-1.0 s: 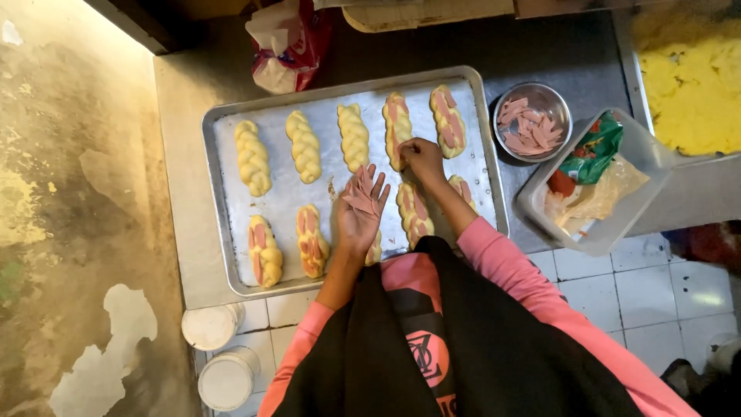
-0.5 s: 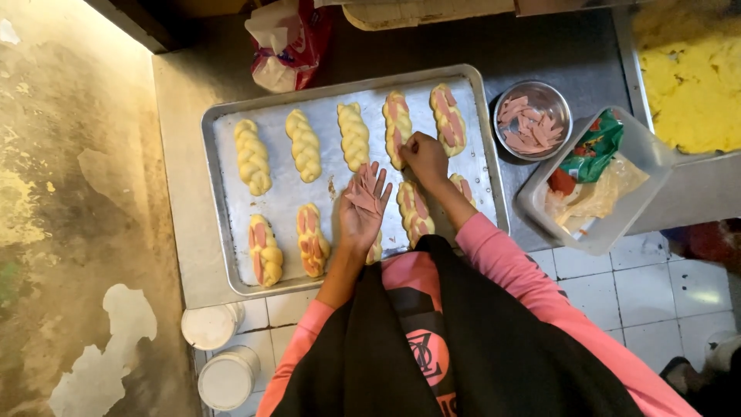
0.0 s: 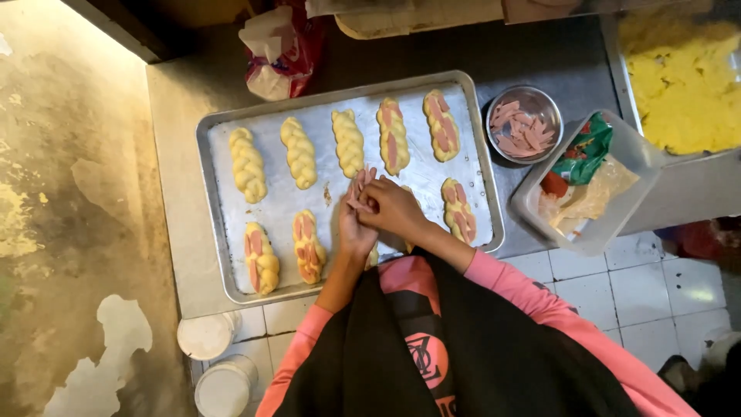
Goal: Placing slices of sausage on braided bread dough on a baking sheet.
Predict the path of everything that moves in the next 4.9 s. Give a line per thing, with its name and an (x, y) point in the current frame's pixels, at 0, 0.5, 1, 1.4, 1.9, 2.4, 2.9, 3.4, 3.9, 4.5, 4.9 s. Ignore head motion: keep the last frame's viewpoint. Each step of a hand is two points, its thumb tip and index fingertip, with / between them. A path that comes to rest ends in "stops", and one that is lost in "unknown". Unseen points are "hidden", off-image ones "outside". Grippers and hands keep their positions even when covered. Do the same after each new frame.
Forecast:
handful of pink sausage slices: (358, 193) (361, 197) (341, 202) (337, 204) (337, 205) (357, 198) (369, 202) (332, 236) (316, 236) (340, 197) (345, 193)
small pink sausage slice: hidden (391, 214) (391, 214) (398, 187) (407, 157) hidden hidden hidden hidden hidden hidden
short pink sausage slice: hidden hidden hidden hidden hidden hidden (385, 188) (359, 123) (351, 115) (345, 117) (345, 117)
left hand: (351, 187)/(364, 168) (347, 187)/(360, 169) (327, 194)/(337, 177) (322, 197)/(331, 179) (322, 197)/(331, 180) (341, 190)/(353, 174) (351, 194)/(370, 176) (314, 227)/(323, 206) (300, 232)/(306, 211) (324, 189)/(335, 169) (327, 185)/(341, 167)
right hand: (357, 210)/(366, 202) (406, 130)/(405, 126) (384, 187)/(387, 179) (382, 209)/(385, 207) (410, 158)/(411, 152) (388, 173)/(390, 169) (386, 192)/(385, 190) (364, 128)/(363, 125) (354, 125)/(355, 108) (349, 173)/(348, 168) (357, 187)/(356, 185)

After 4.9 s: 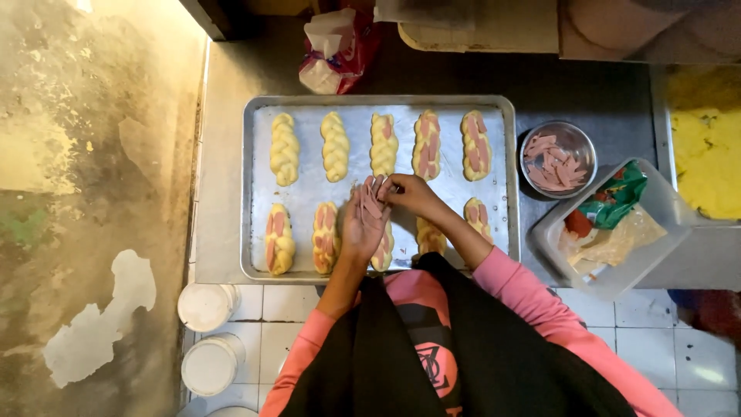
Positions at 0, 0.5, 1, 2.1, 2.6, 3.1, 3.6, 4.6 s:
handful of pink sausage slices: (370, 202) (379, 185) (402, 150) (404, 171) (399, 168) (402, 175) (402, 175) hidden
left hand: (355, 191)/(371, 177) (379, 192)/(386, 181) (380, 147)/(381, 149) (370, 144)/(371, 141) (383, 177)/(383, 172) (387, 167)/(383, 163) (387, 164)/(383, 167) (371, 173)/(369, 167)
right hand: (383, 198)/(382, 196) (386, 179)/(387, 177) (410, 143)/(409, 142) (408, 170)/(405, 165) (405, 166)/(400, 161) (410, 172)/(408, 164) (410, 172)/(408, 165) (372, 161)/(375, 157)

